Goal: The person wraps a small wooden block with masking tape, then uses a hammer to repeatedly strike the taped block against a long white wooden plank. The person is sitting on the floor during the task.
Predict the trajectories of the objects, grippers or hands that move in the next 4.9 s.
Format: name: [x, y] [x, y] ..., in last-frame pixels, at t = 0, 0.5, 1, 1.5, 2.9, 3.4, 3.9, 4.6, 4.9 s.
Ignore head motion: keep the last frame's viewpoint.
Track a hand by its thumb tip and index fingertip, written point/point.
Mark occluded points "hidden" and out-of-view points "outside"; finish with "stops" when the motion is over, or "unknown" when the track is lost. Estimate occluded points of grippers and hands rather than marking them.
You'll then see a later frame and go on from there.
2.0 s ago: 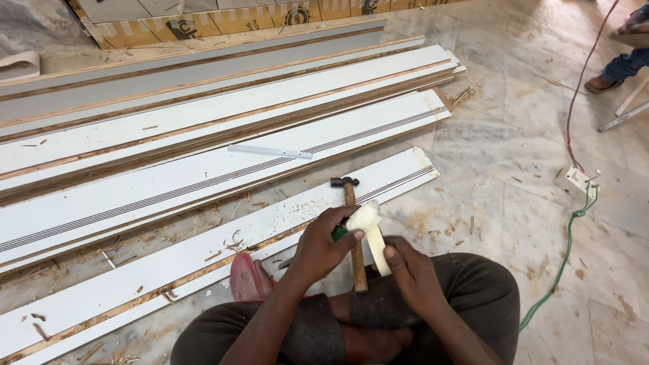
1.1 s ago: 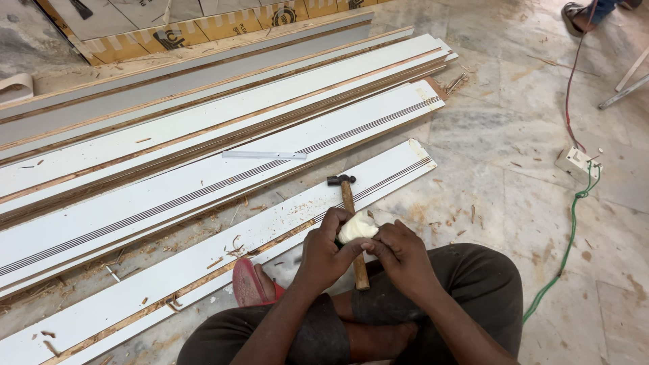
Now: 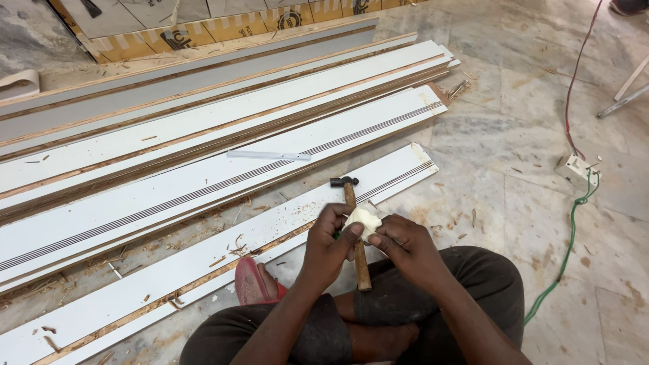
chisel with taped green handle: [357, 225] [356, 227] [360, 238] [363, 224] [367, 241] [310, 236] [364, 240] [317, 219] [303, 206]
masking tape roll: [379, 236] [378, 243] [389, 249] [385, 235] [391, 269] [450, 217] hidden hidden hidden
ball-peen hammer with wooden handle: [356, 231] [356, 231] [356, 231] [356, 231] [356, 231] [356, 231] [356, 231] [342, 242] [359, 236]
left hand: [359, 224]/[358, 220] [358, 226]/[350, 221] [349, 225]/[355, 229] [372, 233]/[366, 207] [388, 249]/[373, 223] [343, 240]/[319, 221] [391, 247]/[374, 223] [323, 218]/[324, 210] [315, 211]/[305, 187]
right hand: [371, 238]/[376, 243] [367, 246]/[370, 245] [369, 254]/[380, 222] [377, 238]/[381, 222] [389, 247]/[383, 246] [459, 208]/[460, 203] [471, 250]/[473, 241] [330, 268]/[344, 249] [347, 259]/[346, 253]

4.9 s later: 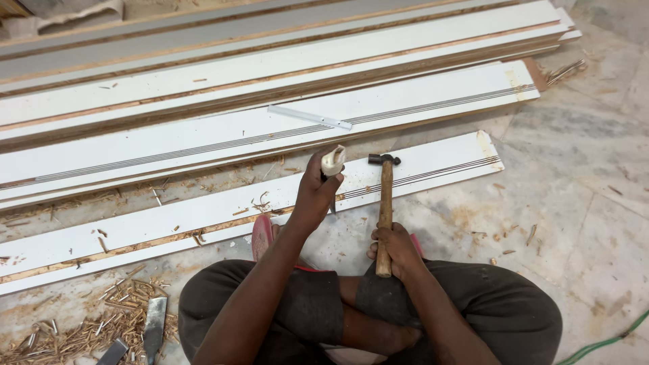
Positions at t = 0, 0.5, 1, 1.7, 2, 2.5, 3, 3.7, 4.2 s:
chisel with taped green handle: [332, 168] [331, 163] [329, 171] [360, 172] [360, 173] [360, 173] [362, 173] [361, 177] [365, 180]
ball-peen hammer with wooden handle: [385, 211] [381, 201] [375, 201] [427, 203] [428, 213] [464, 185] [468, 194] [449, 223] [466, 220]
left hand: [342, 176]/[337, 149] [339, 170]/[329, 143] [347, 181]/[328, 163] [364, 184]/[357, 172] [362, 183]/[355, 181] [360, 184]/[356, 181] [361, 185]/[356, 183] [359, 190]/[356, 184] [362, 192]/[360, 186]
right hand: [375, 230]/[377, 224] [380, 217]/[371, 218] [373, 221]/[367, 224] [413, 238]/[409, 240] [413, 252]/[407, 251] [446, 234]/[440, 232] [439, 233]/[439, 238] [430, 247]/[428, 258] [442, 249]/[439, 252]

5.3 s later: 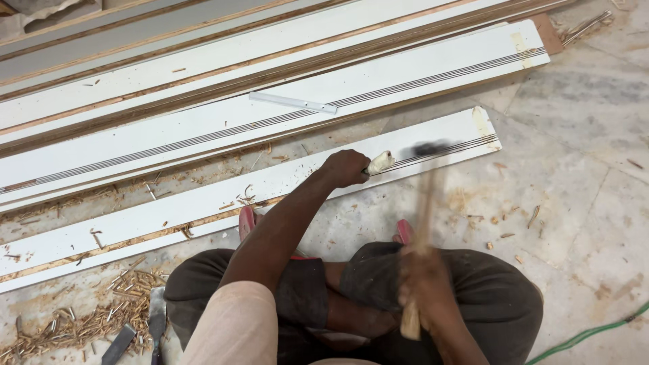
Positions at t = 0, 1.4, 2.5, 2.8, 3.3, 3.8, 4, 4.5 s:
chisel with taped green handle: [373, 166] [360, 163] [356, 162] [353, 160] [351, 166] [350, 167] [336, 177] [337, 155]
ball-peen hammer with wooden handle: [422, 233] [433, 224] [485, 200] [425, 213] [450, 213] [457, 206] [382, 240] [419, 218]
left hand: [365, 180]/[362, 174] [356, 179]/[353, 171] [351, 176]/[347, 170] [350, 175]/[346, 169] [345, 180]/[342, 174] [342, 181]/[339, 176] [328, 185]/[327, 179] [337, 170]/[331, 162]
right hand: [407, 250]/[405, 255] [420, 246]/[419, 248] [459, 227]/[459, 224] [412, 237]/[414, 241] [435, 236]/[434, 237] [437, 228]/[433, 229] [372, 253]/[372, 257] [405, 229]/[398, 234]

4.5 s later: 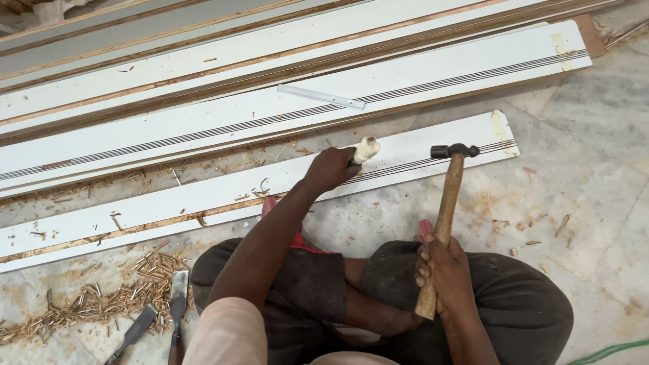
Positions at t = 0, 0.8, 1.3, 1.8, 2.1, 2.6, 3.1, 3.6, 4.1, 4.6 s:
chisel with taped green handle: [361, 154] [363, 161] [348, 161] [358, 161] [360, 161] [363, 165] [362, 170] [356, 165] [356, 171] [333, 182]
ball-peen hammer with wooden handle: [444, 223] [472, 213] [453, 219] [486, 204] [455, 212] [410, 235] [407, 238] [408, 237] [405, 234] [387, 249]
left hand: [360, 169]/[355, 161] [361, 175]/[359, 165] [352, 179]/[345, 171] [364, 177]/[354, 169] [365, 177]/[355, 169] [365, 181]/[356, 171] [360, 183]/[355, 173] [354, 180]/[350, 170] [352, 188]/[349, 176] [326, 194]/[326, 184]
right hand: [428, 234]/[421, 239] [450, 242]/[447, 243] [435, 244]/[433, 246] [461, 236]/[459, 231] [432, 242]/[434, 239] [395, 258]/[394, 256] [394, 256]/[397, 256] [396, 253]/[396, 255] [395, 250]/[393, 249] [376, 259]/[378, 264]

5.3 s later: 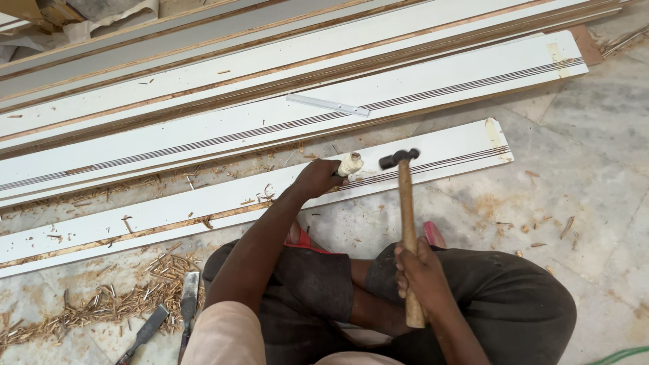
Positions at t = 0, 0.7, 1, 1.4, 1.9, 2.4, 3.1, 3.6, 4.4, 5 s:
chisel with taped green handle: [346, 167] [344, 168] [346, 172] [341, 168] [334, 172] [330, 170] [323, 174] [296, 167] [352, 162] [346, 166]
ball-peen hammer with wooden handle: [409, 231] [434, 212] [403, 235] [385, 231] [382, 232] [388, 226] [365, 235] [412, 224] [412, 219] [427, 212]
left hand: [350, 182]/[340, 175] [349, 183]/[341, 174] [347, 185]/[343, 176] [343, 183]/[335, 175] [336, 185]/[330, 176] [332, 185]/[325, 175] [321, 189]/[317, 179] [301, 174]/[296, 167] [355, 174]/[350, 167] [346, 178]/[342, 170]
right hand: [397, 248]/[399, 251] [418, 239]/[418, 237] [393, 252]/[393, 253] [371, 252]/[373, 255] [372, 253]/[374, 254] [377, 246]/[377, 249] [356, 256]/[357, 257] [396, 237]/[397, 240] [396, 237]/[397, 239] [410, 235]/[409, 233]

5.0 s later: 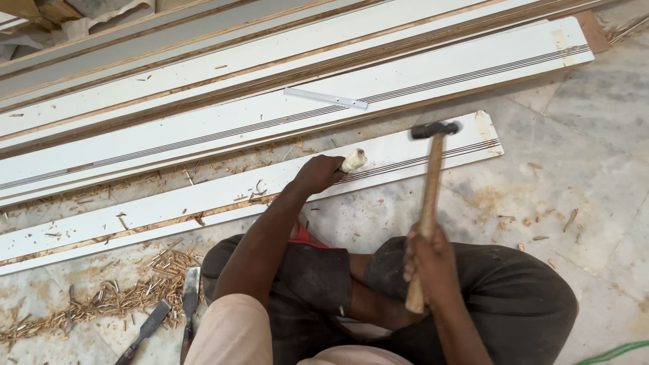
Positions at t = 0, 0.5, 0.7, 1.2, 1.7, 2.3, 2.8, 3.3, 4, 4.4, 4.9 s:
chisel with taped green handle: [348, 164] [344, 160] [349, 164] [352, 167] [351, 169] [346, 169] [342, 167] [321, 181] [297, 177] [305, 176] [305, 174]
ball-peen hammer with wooden handle: [428, 211] [425, 212] [431, 204] [414, 212] [429, 206] [388, 230] [393, 227] [396, 237] [400, 222] [404, 221] [407, 220]
left hand: [347, 177]/[343, 168] [348, 173]/[344, 165] [350, 176]/[346, 167] [351, 178]/[347, 169] [350, 180]/[346, 171] [347, 179]/[344, 169] [340, 180]/[339, 170] [321, 191]/[318, 180] [307, 200]/[302, 165] [306, 207]/[309, 156] [306, 204]/[313, 157]
right hand: [412, 235]/[411, 232] [411, 233]/[409, 232] [416, 229]/[414, 225] [402, 241]/[401, 239] [411, 236]/[412, 232] [374, 251]/[375, 252] [384, 247]/[383, 247] [386, 253]/[384, 254] [388, 239]/[388, 241] [390, 239]/[390, 240] [393, 236]/[393, 237]

